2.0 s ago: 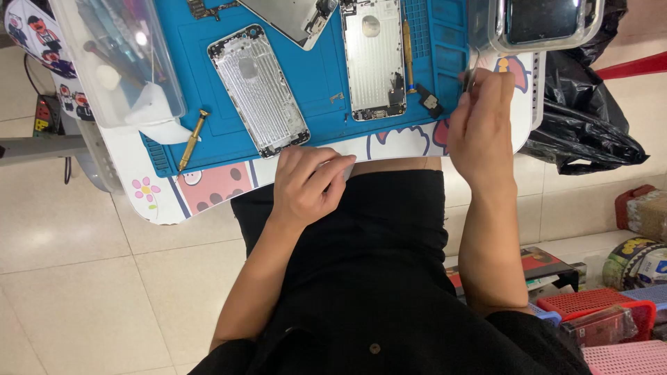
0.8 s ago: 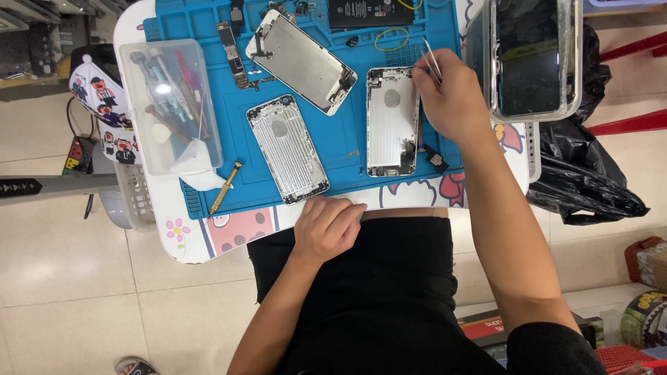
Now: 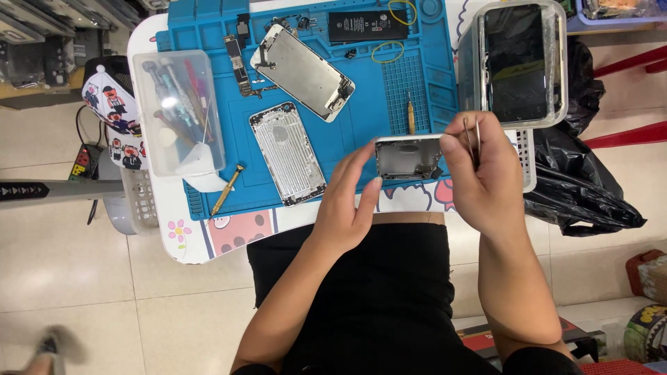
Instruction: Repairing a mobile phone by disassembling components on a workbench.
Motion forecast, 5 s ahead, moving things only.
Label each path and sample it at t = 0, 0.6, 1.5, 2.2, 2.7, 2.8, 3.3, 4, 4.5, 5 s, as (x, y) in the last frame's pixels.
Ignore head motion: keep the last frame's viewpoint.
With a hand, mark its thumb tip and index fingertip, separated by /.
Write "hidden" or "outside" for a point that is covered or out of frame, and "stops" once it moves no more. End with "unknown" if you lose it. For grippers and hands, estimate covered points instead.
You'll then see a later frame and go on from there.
smooth silver phone back housing: (415, 157) (386, 233) (402, 242) (399, 240) (395, 234) (393, 234) (394, 234) (384, 217) (408, 234) (400, 229)
curved metal tweezers: (472, 141) (451, 196) (359, 283) (369, 280) (383, 271) (381, 269) (380, 268) (388, 265) stops
black charging port flex cable: (390, 226) (382, 273) (365, 292) (367, 288) (369, 285) (368, 284) (369, 283) (371, 272) (383, 287) (378, 281)
left hand: (378, 179)/(371, 144) (339, 233)/(410, 234) (357, 245)/(405, 269) (369, 240)/(396, 269) (363, 232)/(404, 259) (362, 228)/(406, 246) (363, 228)/(405, 250) (352, 217)/(395, 213) (382, 231)/(418, 261) (373, 226)/(401, 261)
right hand: (446, 138)/(450, 134) (458, 204)/(446, 198) (374, 292)/(367, 277) (375, 283)/(369, 273) (377, 277)/(371, 267) (375, 276)/(369, 265) (374, 275)/(368, 265) (384, 268)/(379, 260) (381, 285)/(381, 270) (376, 278)/(374, 266)

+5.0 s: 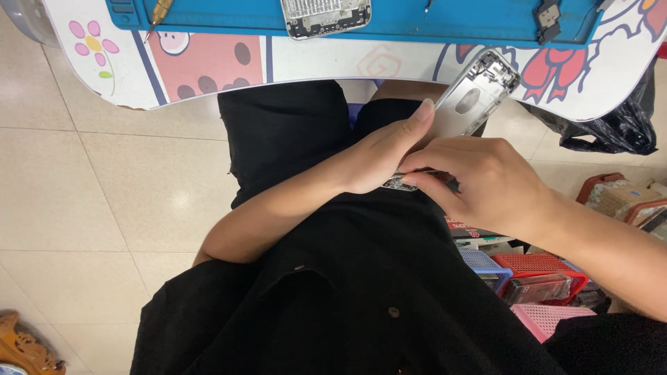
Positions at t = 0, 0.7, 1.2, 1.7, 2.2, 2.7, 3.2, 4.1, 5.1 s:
smooth silver phone back housing: (452, 120) (456, 125) outside outside outside stops
ribbed silver phone back housing: (326, 12) (326, 12) (326, 12) (326, 12) (326, 12) (326, 12) (326, 12) (326, 12) outside
curved metal tweezers: (429, 174) (520, 176) (587, 186) (564, 180) (541, 155) (508, 137) outside (602, 9) (602, 9)
black charging port flex cable: (398, 182) (466, 170) (543, 184) (529, 177) (507, 147) (468, 143) (423, 131) (409, 133) (372, 86)
left hand: (421, 109)/(431, 162) (447, 135)/(469, 138) (521, 1)/outside outside (569, 102)/(574, 57) (465, 141)/(473, 125) (423, 124)/(429, 102) (427, 138)/(414, 127) (301, 38)/outside
right hand: (408, 183)/(409, 166) (513, 175)/(510, 161) (587, 183)/(586, 180) (560, 177)/(561, 173) (542, 154)/(548, 145) (506, 139)/(515, 123) (628, 11)/outside (412, 132)/(425, 120) (375, 45)/(370, 49)

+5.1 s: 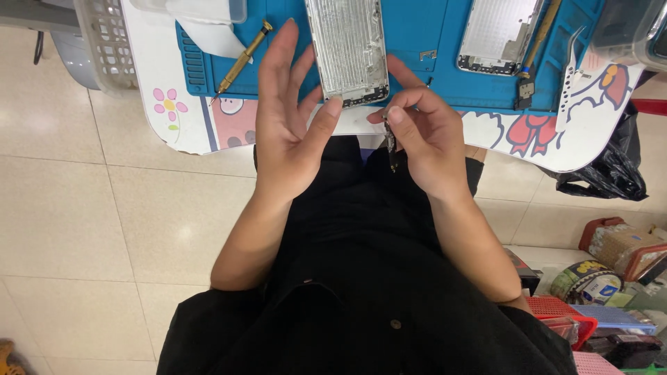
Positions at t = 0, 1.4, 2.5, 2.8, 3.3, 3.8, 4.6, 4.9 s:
ribbed silver phone back housing: (348, 40) (400, 144) (401, 130) (392, 124) (402, 135) (402, 128) (390, 119) (386, 111)
black charging port flex cable: (390, 141) (424, 201) (404, 205) (405, 202) (406, 198) (408, 194) (400, 191) (397, 189)
left hand: (334, 103)/(286, 42) (348, 151)/(435, 149) (347, 123)/(429, 128) (343, 113)/(426, 124) (358, 118)/(431, 129) (357, 116)/(433, 127) (339, 104)/(420, 127) (331, 90)/(411, 106)
right hand: (393, 109)/(389, 112) (430, 209)/(438, 194) (382, 233)/(382, 212) (385, 220)/(381, 202) (389, 233)/(387, 207) (385, 209)/(388, 201) (376, 214)/(384, 201) (368, 206)/(382, 183)

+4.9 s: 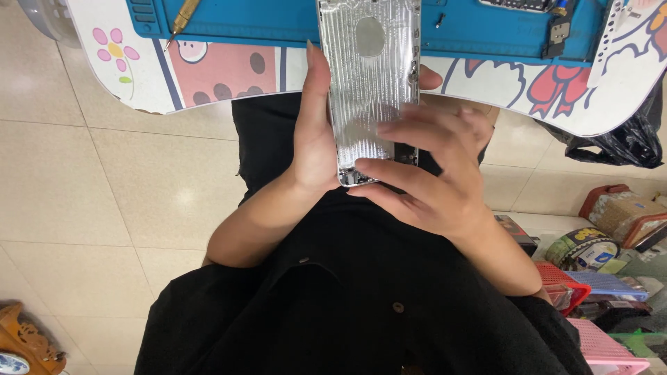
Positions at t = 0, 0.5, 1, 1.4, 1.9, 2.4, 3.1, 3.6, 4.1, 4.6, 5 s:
ribbed silver phone back housing: (374, 77) (349, 58) (349, 9) outside outside stops
curved metal tweezers: (606, 40) (606, 40) (606, 40) (606, 40) (578, 43) (560, 18) stops
black charging port flex cable: (386, 169) (371, 147) (370, 94) (367, 60) (372, 39) stops
brass screwdriver with blue band: (561, 5) (561, 5) (561, 5) (561, 5) (561, 5) (561, 5) outside outside (458, 178) (483, 154) (471, 133)
left hand: (306, 51)/(400, 70) (296, 34)/(381, 16) (336, 45)/outside (343, 64)/outside (356, 75)/(370, 56) (356, 67)/(378, 52) (356, 73)/(377, 61) (351, 81)/(373, 70) (355, 86)/(369, 86) (353, 94)/(368, 92) (352, 100)/(364, 97)
right hand: (352, 188)/(367, 162) (374, 154)/(382, 147) (370, 104)/(380, 99) (400, 97)/(398, 79) (613, 54)/(640, 36) (589, 31)/(617, 3) outside outside (461, 198)/(459, 193) (543, 163)/(502, 157) (467, 143)/(461, 129)

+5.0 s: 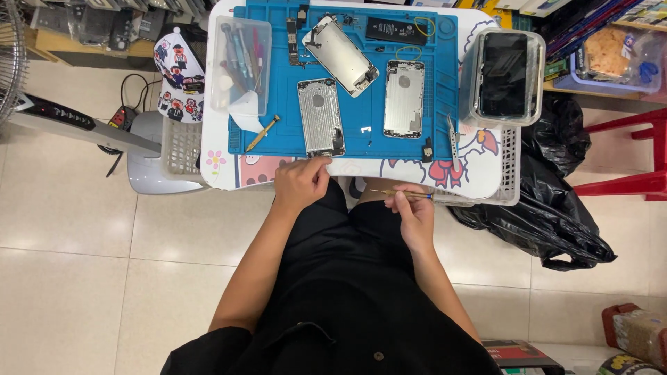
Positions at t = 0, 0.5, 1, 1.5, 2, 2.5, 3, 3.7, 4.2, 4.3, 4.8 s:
brass screwdriver with blue band: (404, 194) (431, 183) (427, 170) (434, 172) (444, 146) (432, 126) (429, 131) stops
brass screwdriver with wide cap: (263, 133) (263, 133) (263, 133) (263, 133) (263, 133) (263, 133) (260, 134) (392, 183) (402, 159) stops
left hand: (322, 164)/(328, 162) (337, 176)/(344, 160) (340, 170)/(344, 153) (329, 164)/(335, 152) (318, 162)/(321, 152) (309, 150)/(309, 136) (251, 141)/(244, 143) (345, 179)/(336, 169) (326, 151)/(319, 136) stops
right hand: (397, 193)/(394, 188) (415, 176)/(413, 173) (409, 161)/(408, 162) (414, 168)/(413, 166) (442, 148)/(449, 142) (429, 144)/(431, 140) (409, 157)/(411, 153) (378, 179)/(373, 175) (384, 151)/(384, 153) (380, 153)/(381, 154) (379, 153)/(379, 154)

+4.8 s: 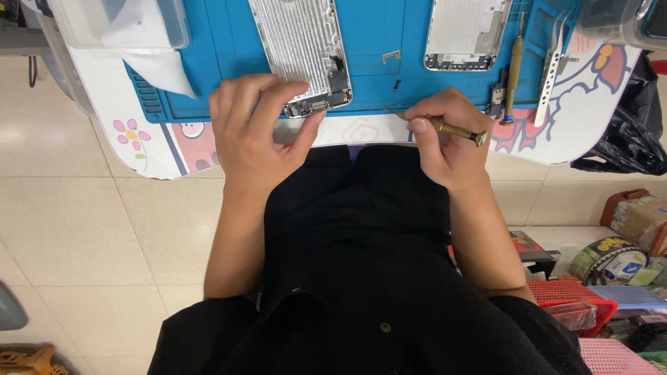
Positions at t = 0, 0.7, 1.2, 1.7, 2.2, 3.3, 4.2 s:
brass screwdriver with wide cap: (446, 127) (460, 123) (462, 124) (464, 121) (465, 120) (461, 124) (470, 124)
left hand: (322, 113)/(301, 88) (389, 118)/(384, 99) (385, 108)/(385, 104) (381, 108)/(382, 103) (378, 110)/(380, 98) (392, 118)/(381, 114) (389, 117)/(388, 116)
right hand: (415, 115)/(414, 116) (431, 112)/(431, 108) (429, 115)/(432, 111) (435, 112)/(435, 109) (438, 111)/(437, 106) (431, 117)/(432, 112) (441, 120)/(440, 115)

